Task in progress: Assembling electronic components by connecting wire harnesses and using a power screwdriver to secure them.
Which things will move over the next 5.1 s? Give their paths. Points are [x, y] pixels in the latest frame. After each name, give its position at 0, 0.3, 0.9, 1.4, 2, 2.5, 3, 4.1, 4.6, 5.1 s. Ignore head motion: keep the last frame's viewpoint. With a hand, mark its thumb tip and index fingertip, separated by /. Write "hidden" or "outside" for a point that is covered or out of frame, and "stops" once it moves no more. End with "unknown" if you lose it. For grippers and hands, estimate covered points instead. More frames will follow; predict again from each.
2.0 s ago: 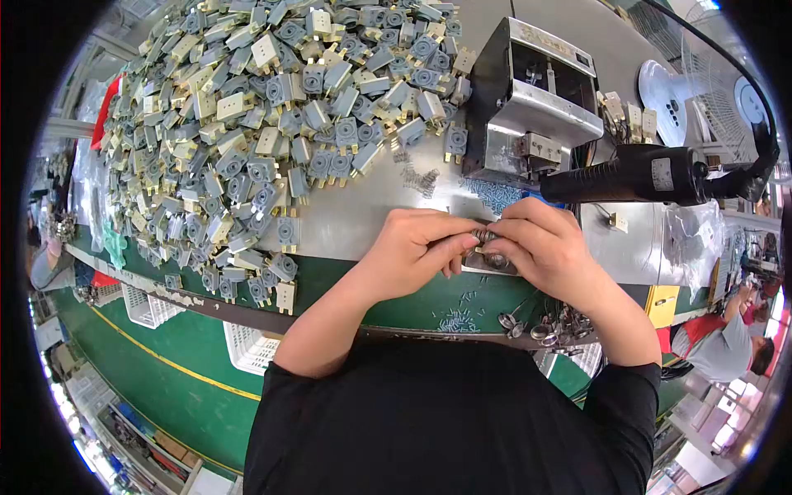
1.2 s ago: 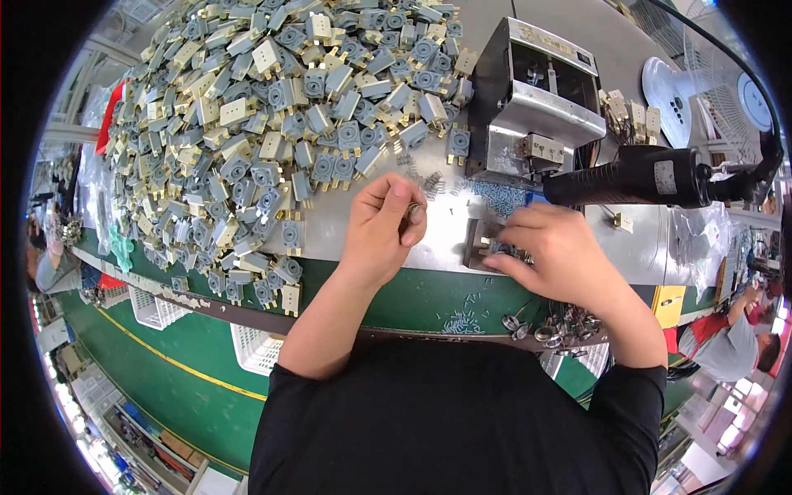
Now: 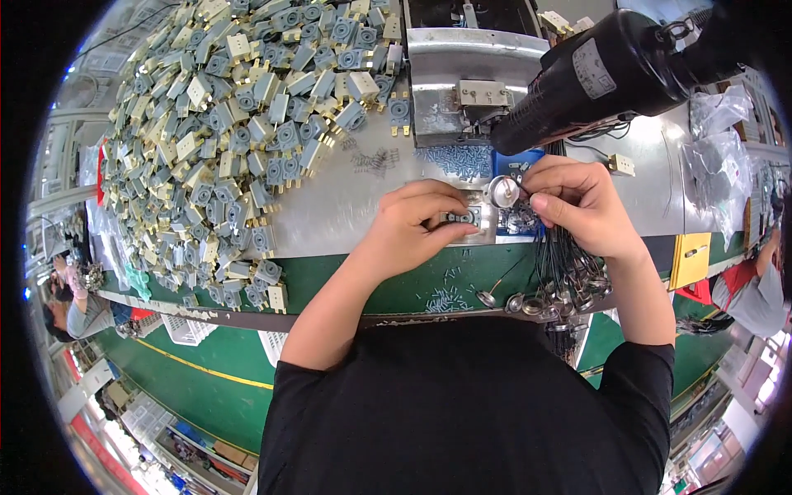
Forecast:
round metal capsule with black wire: [504, 192] [473, 200] [468, 218] [474, 220] [475, 219] [468, 214] [465, 213] [465, 214] [470, 219] [467, 211]
left hand: [469, 230]/[464, 210] [476, 236]/[468, 190] [470, 233]/[468, 201] [471, 234]/[477, 207] [471, 234]/[475, 208] [474, 230]/[476, 204] [468, 228]/[471, 201] [465, 233]/[465, 203] [467, 228]/[476, 206] [466, 226]/[474, 200]
right hand: [533, 200]/[521, 196] [510, 207]/[500, 197] [506, 222]/[492, 213] [512, 229]/[493, 219] [520, 217]/[496, 208] [508, 197]/[501, 186] [495, 220]/[487, 214] [489, 203]/[484, 197] [497, 216]/[505, 207] [680, 441]/[667, 414]

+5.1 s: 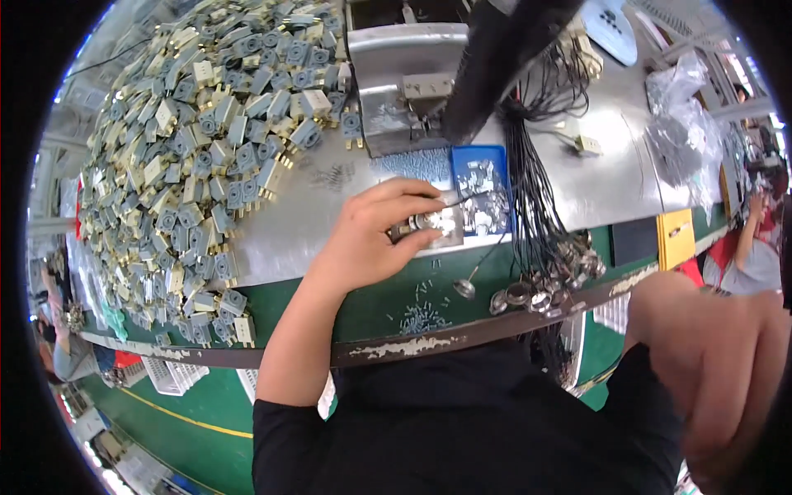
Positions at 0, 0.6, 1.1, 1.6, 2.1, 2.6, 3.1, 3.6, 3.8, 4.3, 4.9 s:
black power screwdriver: [501, 56] [526, 58] [518, 1] [519, 5] [537, 44] [567, 150] [551, 161] [539, 190] [548, 197] [569, 16] [560, 18]
right hand: [729, 400]/[706, 375] [570, 93]/[462, 15] outside [709, 62]/outside [717, 68]/outside [730, 224]/[479, 20] [704, 258]/[472, 54] [643, 333]/[484, 148] [651, 345]/[481, 151] [715, 59]/outside outside

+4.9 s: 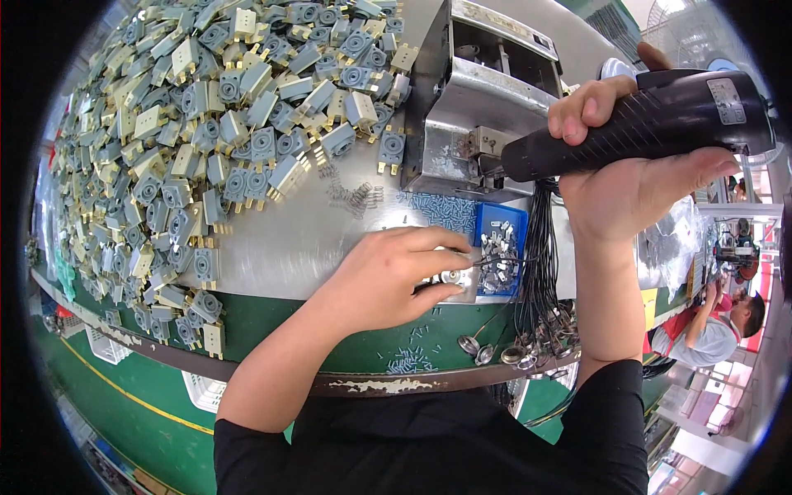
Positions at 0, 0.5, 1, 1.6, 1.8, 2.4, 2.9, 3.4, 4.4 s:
black power screwdriver: [643, 126] [644, 124] [607, 244] [590, 249] [573, 273] [572, 280] [595, 166] [612, 150] [612, 150]
grey and cream thermostat housing: [444, 276] [444, 276] [444, 276] [444, 276] [444, 276] [444, 276] [454, 290] [450, 286] [670, 111]
left hand: [452, 292]/[464, 267] [455, 293]/[465, 265] [455, 286]/[458, 259] [457, 288]/[455, 265] [454, 289]/[450, 265] [453, 291]/[452, 262] [459, 301]/[471, 277] [457, 293]/[461, 254] [464, 358]/[463, 316]
right hand: [752, 187]/[619, 36] [741, 194]/[614, 42] [721, 341]/[579, 95] [697, 363]/[566, 130] [671, 385]/[549, 194] [660, 405]/[536, 168] [679, 184]/[564, 85] [481, 327]/[477, 274] [664, 125]/[646, 122]

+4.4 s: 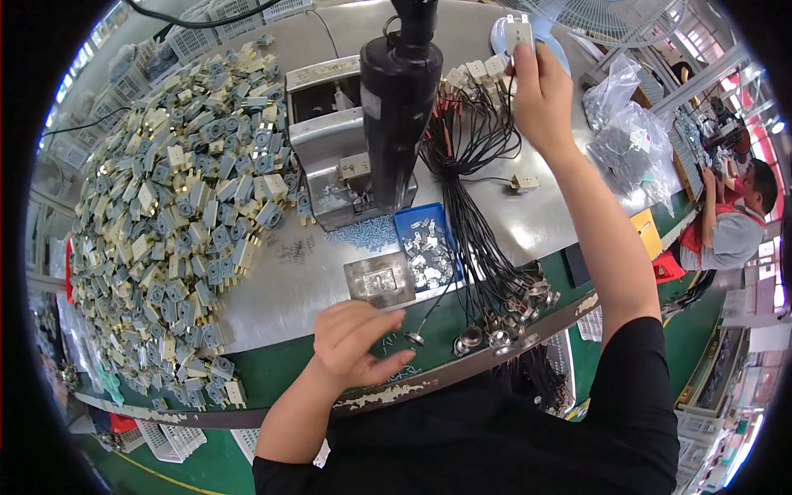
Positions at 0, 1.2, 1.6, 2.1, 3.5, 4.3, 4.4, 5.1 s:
round metal capsule with black wire: hidden hidden hidden [533, 288] [338, 284] [374, 287] [373, 289] [373, 296]
left hand: [415, 349]/[396, 312] [416, 333]/[412, 313] [497, 328]/[491, 288] [494, 330]/[481, 296] [332, 280]/[342, 273] [367, 292]/[395, 268] [364, 300]/[390, 270] [395, 314]/[363, 294]
right hand: [519, 52]/[510, 61] [475, 209]/[485, 227] [475, 239]/[491, 244] [512, 240]/[506, 228] [401, 278]/[387, 272] [396, 275]/[399, 268] [399, 286]/[400, 274] [390, 287]/[395, 284]

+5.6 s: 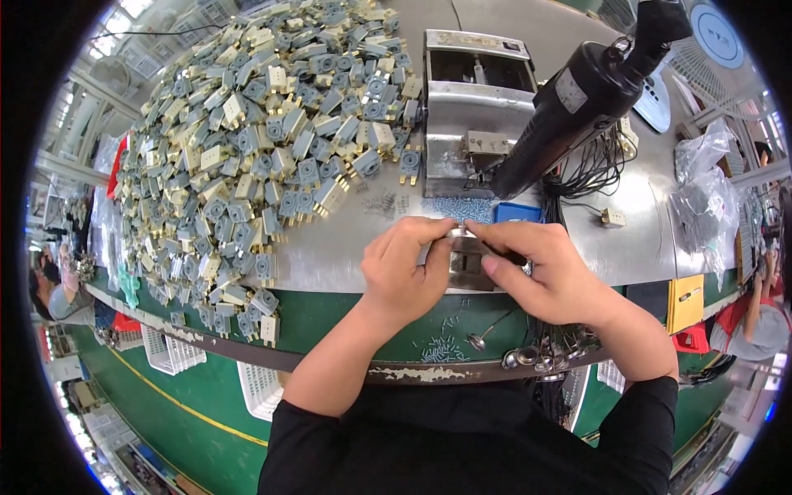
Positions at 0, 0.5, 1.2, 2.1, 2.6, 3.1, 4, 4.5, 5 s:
round metal capsule with black wire: [459, 230] [466, 273] [469, 257] [484, 292] [488, 291] [497, 305] [480, 304] [510, 300] [530, 296]
grey and cream thermostat housing: [328, 193] [328, 193] [328, 193] [336, 223] [333, 226] [411, 258] [440, 269] [447, 263] [460, 262]
left hand: [443, 236]/[448, 228] [438, 250]/[475, 275] [461, 256]/[481, 270] [342, 231]/[332, 207] [321, 226]/[345, 207] [419, 282]/[399, 217] [444, 285]/[442, 253] [446, 277]/[447, 248] [413, 225]/[410, 198]
right hand: [489, 261]/[469, 225] [506, 272]/[484, 256] [499, 259]/[464, 237] [520, 261]/[522, 244] [523, 250]/[524, 238] [522, 254]/[522, 245] [518, 248]/[519, 238] [526, 246]/[530, 237] [542, 260]/[524, 245]

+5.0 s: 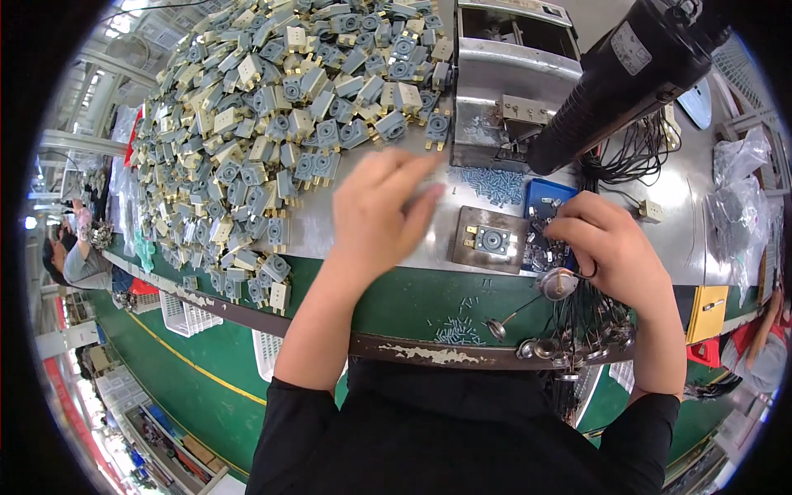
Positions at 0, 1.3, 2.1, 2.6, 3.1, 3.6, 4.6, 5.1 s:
round metal capsule with black wire: [558, 285] [552, 193] [499, 221] [495, 240] stops
left hand: [437, 193]/[436, 163] [490, 250]/[491, 230] [498, 246]/[498, 198] [495, 255]/[501, 225] [492, 258]/[500, 230] [495, 259]/[498, 229] [496, 259]/[496, 228] [497, 258]/[508, 231]
right hand: [575, 246]/[558, 227] [575, 217]/[553, 212] [537, 230]/[525, 217] [532, 244]/[516, 234] [543, 252]/[519, 236] [543, 234]/[521, 221] [521, 235]/[517, 216] [695, 191]/[709, 127]

